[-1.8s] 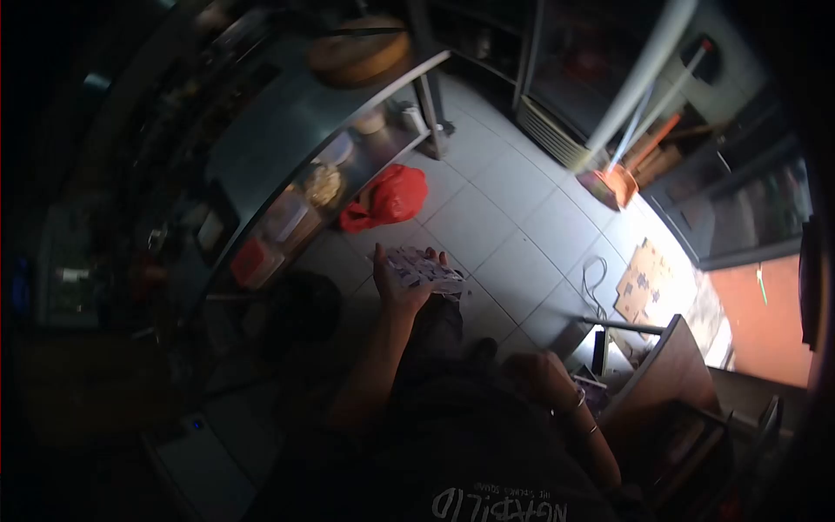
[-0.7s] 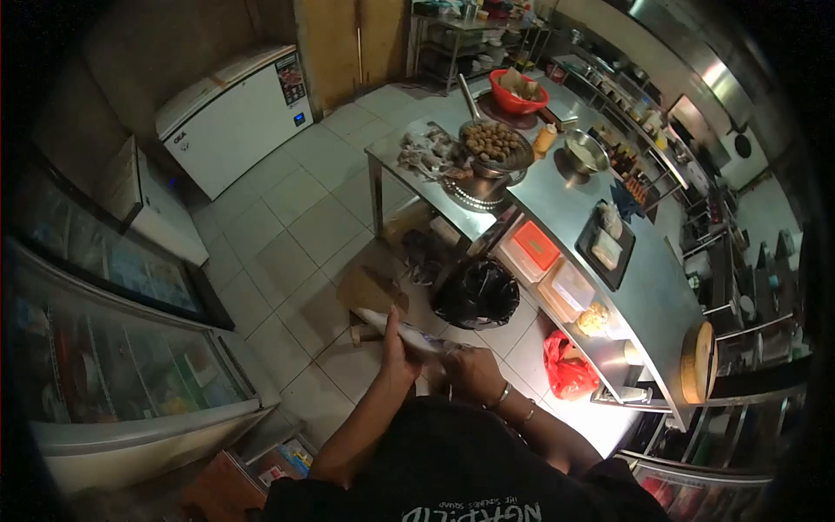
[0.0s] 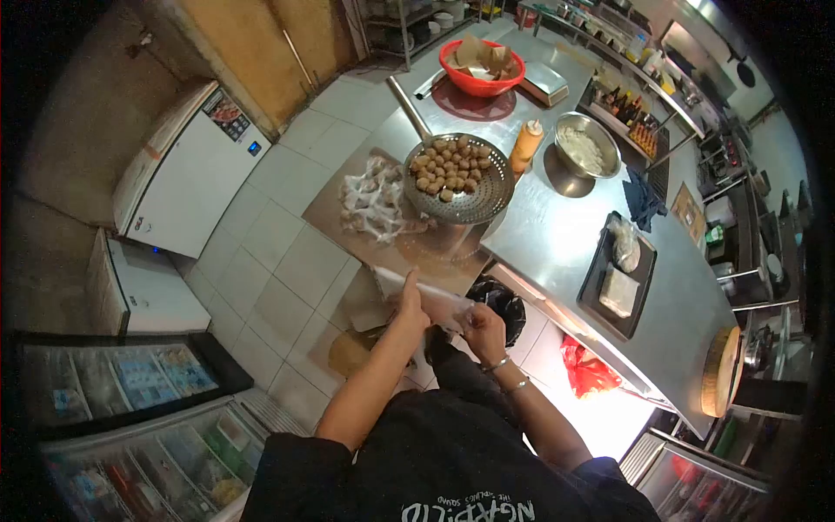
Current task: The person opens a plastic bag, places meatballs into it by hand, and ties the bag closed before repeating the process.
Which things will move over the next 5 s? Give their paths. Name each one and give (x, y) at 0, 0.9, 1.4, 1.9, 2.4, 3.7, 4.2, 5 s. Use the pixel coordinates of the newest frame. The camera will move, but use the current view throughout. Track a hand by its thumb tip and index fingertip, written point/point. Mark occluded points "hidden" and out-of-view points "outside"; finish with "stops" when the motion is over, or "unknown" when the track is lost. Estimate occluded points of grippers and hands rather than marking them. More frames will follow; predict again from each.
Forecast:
pack of clear plastic bags: (427, 299) (431, 275) stops
small clear plastic bag: hidden (506, 293) (461, 245) (417, 256) (342, 231) hidden (389, 324) (382, 330)
handful of brown meatballs: hidden hidden hidden hidden (442, 180) hidden hidden (393, 317)
left hand: (414, 257)/(424, 276) (418, 270)/(377, 257) (428, 223)/(459, 231) (414, 243)/(402, 211) (355, 220)/(361, 216) (379, 309)/(382, 309) (397, 298)/(400, 298) (392, 317)/(401, 309)
right hand: (458, 313)/(463, 308) (530, 293)/(526, 296) (496, 217)/(492, 228) (437, 235)/(445, 252) (434, 181)/(446, 162) (422, 326)/(426, 327) (409, 307)/(414, 306) (390, 315)/(399, 311)

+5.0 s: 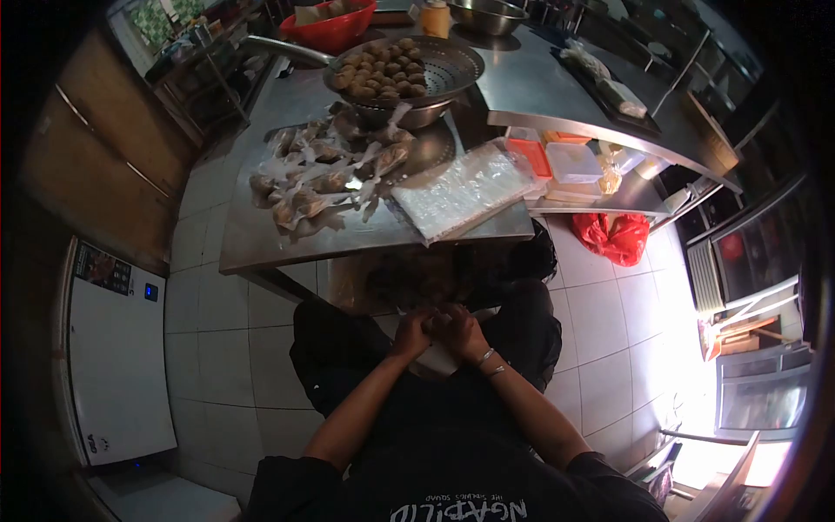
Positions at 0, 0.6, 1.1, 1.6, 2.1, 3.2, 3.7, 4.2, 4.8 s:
small clear plastic bag: (437, 350) (424, 343) (429, 325) (440, 329) (441, 329) (432, 340) (452, 410) (455, 400) (425, 321)
left hand: (434, 327)/(436, 308) (428, 320)/(428, 304) (438, 336)/(433, 300) (429, 314)/(453, 342) (428, 326)/(448, 351) (422, 339)/(426, 372) (434, 401)/(440, 411) (437, 404)/(432, 407) (420, 319)/(420, 317)
right hand: (433, 322)/(439, 307) (431, 325)/(426, 308) (439, 345)/(435, 330) (445, 300)/(460, 281) (466, 306)/(464, 284) (433, 365)/(425, 322) (448, 412)/(454, 402) (480, 397)/(478, 410) (430, 323)/(424, 319)

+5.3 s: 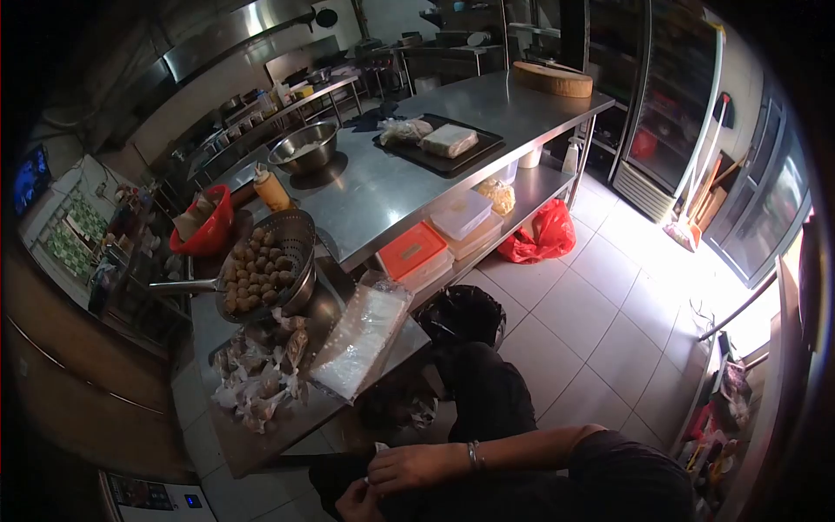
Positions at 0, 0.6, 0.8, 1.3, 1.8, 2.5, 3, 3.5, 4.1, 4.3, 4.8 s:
pack of clear plastic bags: (361, 337) (361, 337) (361, 337) (361, 337) (361, 337) (361, 337) (361, 337) (353, 344) (349, 358) stops
small clear plastic bag: (372, 479) (398, 490) (397, 489) (372, 482) (378, 478) (393, 488) (376, 455) hidden hidden hidden hidden
left hand: (372, 479)/(375, 479) (398, 488)/(389, 485) (396, 488)/(399, 488) (378, 481)/(378, 474) (373, 473)/(369, 471) (379, 471)/(375, 469) (376, 470)/(372, 463) (286, 375)/(263, 354) (344, 408)/(316, 377) (339, 396)/(320, 375) (335, 392)/(318, 373)
right hand: (395, 489)/(378, 485) (404, 488)/(392, 479) (404, 488)/(393, 477) (397, 485)/(381, 481) (389, 474)/(380, 462) (391, 470)/(389, 465) (393, 432)/(386, 421) (375, 326)/(380, 283) (386, 330)/(379, 302) (394, 327)/(393, 314) (396, 356)/(374, 347)

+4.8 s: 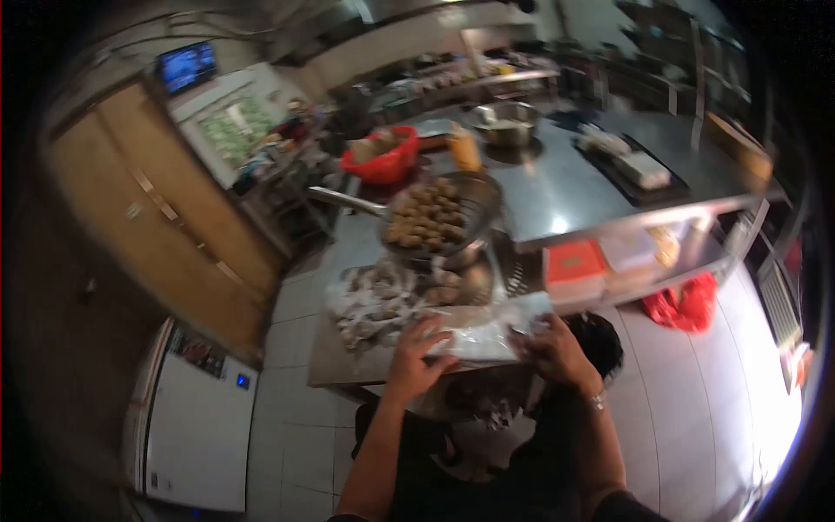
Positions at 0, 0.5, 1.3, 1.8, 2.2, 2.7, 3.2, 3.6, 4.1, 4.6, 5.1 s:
small clear plastic bag: hidden hidden hidden hidden (537, 344) (524, 449) (520, 399) (475, 406) (449, 412) (423, 380) (404, 402)
left hand: (455, 357)/(450, 332) (455, 354)/(449, 335) (455, 356)/(443, 324) (453, 361)/(441, 332) (452, 360)/(443, 341) (531, 451)/(538, 405) (489, 404)/(495, 400) (469, 411)/(467, 409) (437, 409)/(431, 403) (440, 424)/(435, 417) (392, 415)/(396, 390)
right hand: (526, 351)/(512, 333) (537, 342)/(529, 331) (533, 341)/(523, 322) (532, 348)/(529, 344) (550, 343)/(537, 337) (542, 441)/(546, 427) (573, 383)/(590, 360) (483, 424)/(493, 409) (457, 407)/(460, 409) (455, 404)/(448, 385) (440, 223)/(425, 197)

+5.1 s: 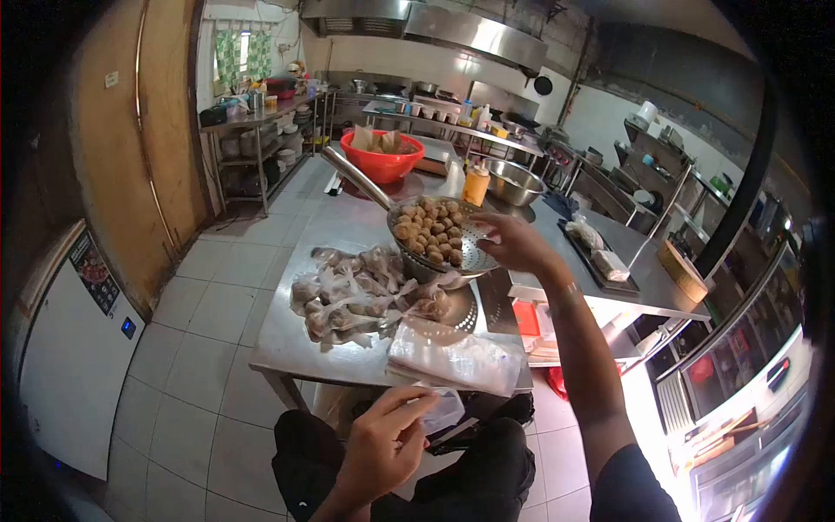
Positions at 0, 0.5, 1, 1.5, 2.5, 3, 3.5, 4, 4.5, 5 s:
small clear plastic bag: (440, 408) (420, 388) (445, 399) (424, 474) (452, 470) (457, 482) (453, 467) (460, 475) (469, 485) (477, 494)
handful of brown meatballs: (451, 256) (451, 251) (476, 350) (435, 465) hidden hidden hidden hidden hidden hidden
left hand: (418, 422)/(431, 394) (410, 401)/(419, 372) (442, 411)/(440, 378) (428, 473)/(423, 445) (450, 487)/(439, 434) (444, 498)/(442, 501) (424, 493)/(423, 506) outside outside (460, 498)/(466, 489)
right hand: (479, 242)/(471, 213) (461, 261)/(447, 252) (475, 364)/(472, 327) (438, 465)/(439, 443) (462, 491)/(460, 476) (476, 462)/(479, 446) (470, 509)/(454, 492) outside/(475, 515) outside (500, 489)/(491, 483)

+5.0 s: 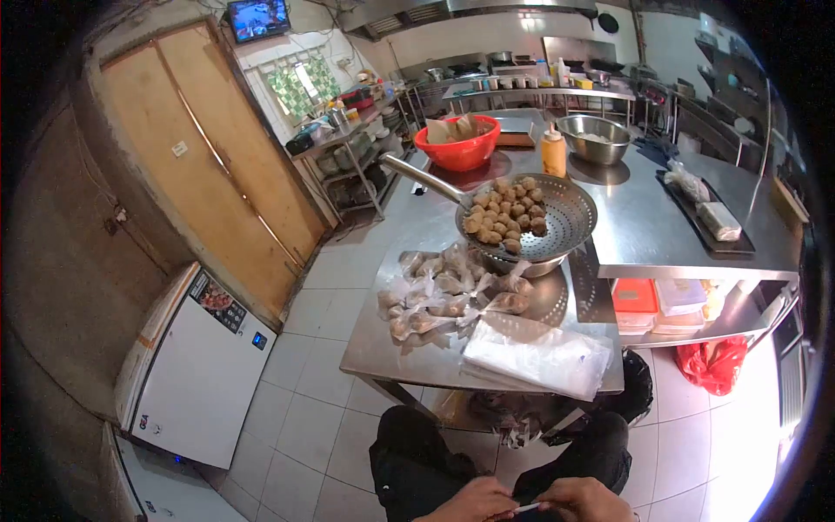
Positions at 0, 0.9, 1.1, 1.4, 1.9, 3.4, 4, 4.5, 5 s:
small clear plastic bag: (527, 508) (483, 468) (482, 485) (486, 498) (480, 492) (490, 497) (490, 415) hidden hidden
left hand: (510, 508)/(520, 500) (479, 472)/(480, 470) (482, 486)/(483, 485) (485, 498)/(488, 493) (478, 490)/(480, 487) (490, 488)/(492, 477) (478, 403)/(491, 393) (513, 352)/(520, 326) (539, 402)/(541, 371)
right hand: (549, 508)/(543, 499) (501, 489)/(497, 476) (503, 497)/(501, 483) (499, 499)/(498, 485) (488, 499)/(498, 492) (506, 473)/(508, 472) (588, 429)/(593, 421) (602, 387)/(597, 371) (630, 406)/(634, 390)

